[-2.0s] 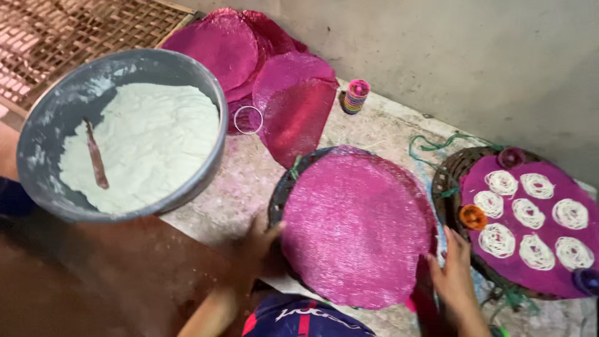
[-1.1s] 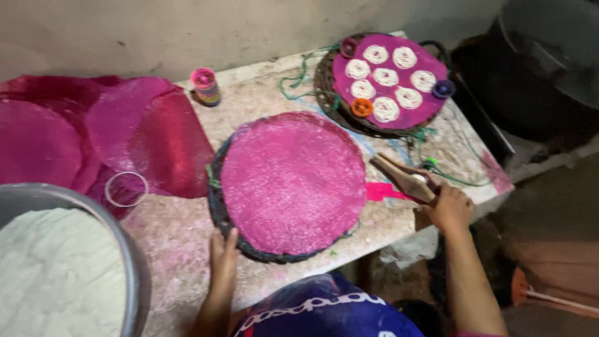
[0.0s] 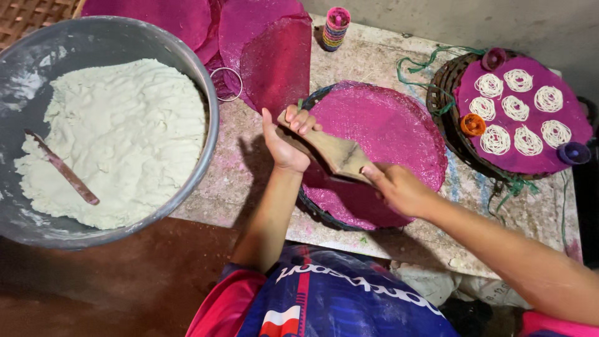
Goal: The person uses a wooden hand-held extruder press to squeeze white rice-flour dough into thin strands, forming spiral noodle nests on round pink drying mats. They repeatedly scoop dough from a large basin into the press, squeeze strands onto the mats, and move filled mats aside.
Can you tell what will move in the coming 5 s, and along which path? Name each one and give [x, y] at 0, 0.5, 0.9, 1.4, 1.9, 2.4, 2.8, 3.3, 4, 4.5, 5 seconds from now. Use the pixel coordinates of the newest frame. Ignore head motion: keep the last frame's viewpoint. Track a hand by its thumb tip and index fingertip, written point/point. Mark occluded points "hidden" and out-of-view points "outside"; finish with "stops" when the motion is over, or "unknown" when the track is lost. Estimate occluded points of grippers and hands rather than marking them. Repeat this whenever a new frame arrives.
wooden noodle press: [339, 156] [339, 155] [351, 144] [362, 132] [345, 226] [314, 192] [312, 175] outside outside [15, 146] [114, 141]
thin wooden spatula: [63, 168] [63, 168] [63, 168] [63, 168] [63, 168] [63, 168] [63, 168] [63, 168] [57, 170] [118, 149] [108, 157]
left hand: [263, 110]/[286, 123] [265, 106]/[287, 120] [283, 103]/[311, 108] [317, 142]/[327, 148] [356, 242]/[369, 219] [307, 200]/[315, 200] [299, 208]/[311, 203] outside outside [31, 149]/[1, 122] [132, 166]/[117, 129]
right hand: [366, 169]/[372, 187] [371, 164]/[369, 181] [385, 156]/[387, 169] [388, 149]/[393, 166] [401, 250]/[415, 199] [492, 253]/[495, 237] [419, 119]/[414, 103] [112, 196]/[93, 184] [89, 174]/[88, 168] [161, 148]/[151, 145] [159, 158]/[144, 149]

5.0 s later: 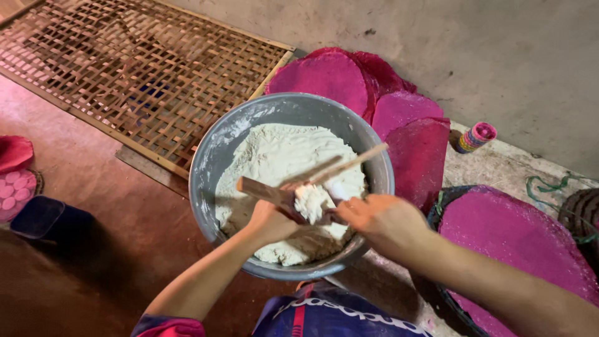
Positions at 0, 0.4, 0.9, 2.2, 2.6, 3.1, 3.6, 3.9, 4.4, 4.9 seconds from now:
wooden noodle press: [299, 192] [297, 186] [293, 182] [260, 173] [248, 151] [257, 163] [262, 180] [285, 187] [260, 172] [249, 155]
thin wooden spatula: [332, 213] [316, 208] [313, 198] [316, 186] [296, 202] [326, 192] [316, 192] [298, 197] [311, 192] [308, 183]
left hand: [314, 217]/[307, 184] [303, 201]/[305, 168] [303, 204]/[304, 167] [273, 184]/[266, 154] [262, 167]/[255, 137] [271, 173]/[261, 135] [281, 199]/[268, 157] [297, 206]/[287, 167] [278, 181]/[265, 157] [266, 171]/[255, 143]
right hand: [358, 223]/[346, 211] [338, 210]/[327, 198] [346, 202]/[331, 189] [358, 204]/[343, 189] [317, 214]/[306, 190] [339, 198]/[329, 188] [377, 210]/[364, 197] [325, 210]/[320, 200] [345, 209]/[331, 192] [321, 204]/[312, 182]

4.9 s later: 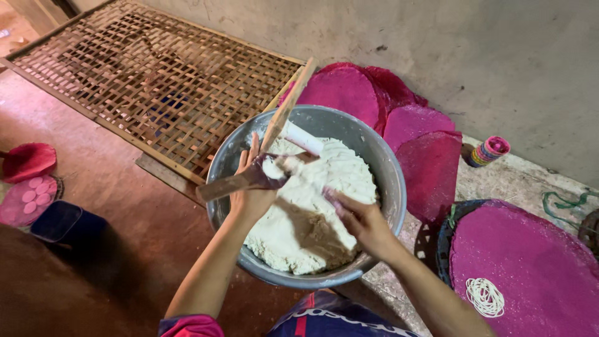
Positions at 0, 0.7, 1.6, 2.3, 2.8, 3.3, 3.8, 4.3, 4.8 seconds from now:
wooden noodle press: [267, 161] [346, 186] [540, 292] outside [576, 323] [532, 291] [527, 279] [537, 280] [539, 279]
thin wooden spatula: [323, 190] [310, 223] stops
round black tray with pink mat: [524, 273] [524, 273] [524, 273] [498, 289] [535, 289] stops
left hand: [282, 177]/[273, 150] [324, 226]/[341, 213] [489, 310]/[512, 287] [427, 281]/[415, 247] [520, 241]/[560, 233] [469, 211]/[486, 211] [468, 200]/[482, 203] [468, 200]/[494, 210] [469, 258]/[457, 243]
right hand: [336, 211]/[328, 190] [409, 183]/[398, 137] outside/[551, 316] outside outside outside [568, 325]/outside [583, 321]/outside [579, 320]/[550, 331]

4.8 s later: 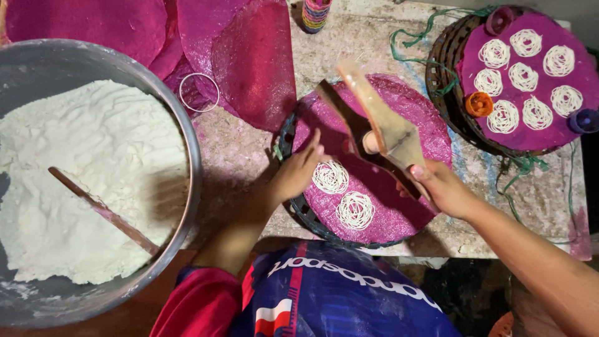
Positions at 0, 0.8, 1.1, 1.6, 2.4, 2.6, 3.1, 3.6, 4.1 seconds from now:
wooden noodle press: [386, 139] [340, 115] [348, 104] [351, 95] [374, 110] [385, 111] [385, 86] [389, 74] [393, 68]
left hand: [320, 148]/[315, 130] [263, 65]/[282, 65] [270, 53]/[287, 54] [270, 41]/[293, 40] [288, 72]/[312, 63] [295, 30]/[334, 30] [300, 12]/[320, 30] [300, 5]/[324, 20] [341, 53]/[354, 75]
right hand: [415, 167]/[401, 181] [375, 132]/[376, 164] [380, 118]/[386, 148] [384, 111]/[385, 131] [410, 128]/[397, 158] [422, 122]/[408, 159] [413, 97]/[415, 128] [415, 89]/[419, 116] [415, 84]/[415, 109]

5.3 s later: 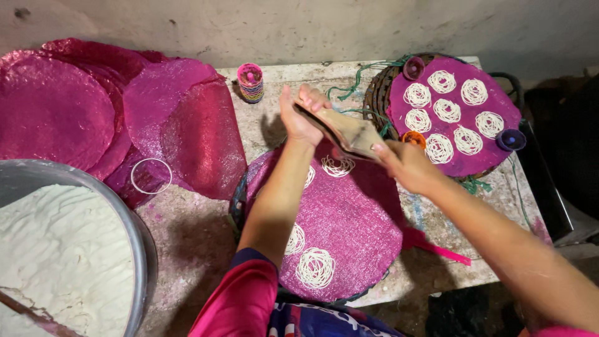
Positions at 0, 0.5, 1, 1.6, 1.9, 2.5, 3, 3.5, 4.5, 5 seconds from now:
wooden noodle press: [351, 136] [362, 131] [378, 125] [321, 182] [327, 187] [335, 174] [353, 169] [380, 224] outside [350, 260]
left hand: [282, 78]/[301, 95] [301, 85]/[325, 87] [336, 133]/[331, 117] [241, 140]/[264, 150] [253, 150]/[271, 160] [266, 137]/[281, 146] [320, 185]/[313, 171] [384, 283]/[392, 255] outside/[386, 327] [315, 282]/[331, 276]
right hand: [378, 146]/[379, 156] [391, 145]/[393, 157] [398, 141]/[399, 161] [351, 186]/[358, 200] [355, 189]/[367, 201] [367, 182]/[375, 189] [384, 185]/[382, 203] [394, 238]/[371, 274] outside/[425, 307] [466, 230]/[460, 236]

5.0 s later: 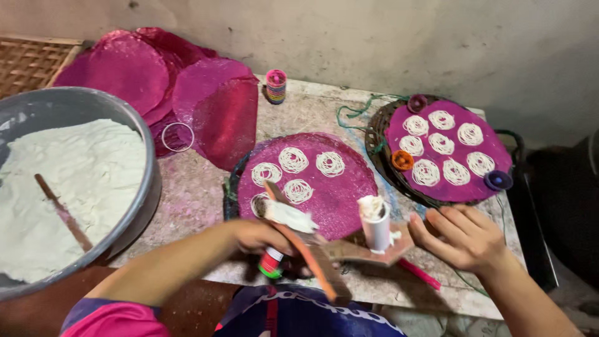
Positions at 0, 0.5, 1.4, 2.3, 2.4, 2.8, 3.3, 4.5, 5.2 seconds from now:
wooden noodle press: [323, 243] [328, 224] [327, 222] [325, 218] [324, 217] [272, 209] [215, 216] [237, 195] [86, 181]
left hand: [286, 252]/[303, 255] [315, 253]/[329, 238] [312, 252]/[325, 241] [311, 248]/[322, 239] [308, 247]/[325, 233] [270, 231]/[279, 221] [226, 241]/[228, 243] [248, 210]/[243, 187] [86, 201]/[76, 161]
right hand: [421, 218]/[412, 216] [390, 268]/[387, 258] [387, 248]/[379, 234] [383, 245]/[381, 219] [368, 242]/[365, 219] [365, 223]/[360, 215] [342, 260]/[338, 250] [295, 212]/[277, 192] [81, 197]/[63, 178]

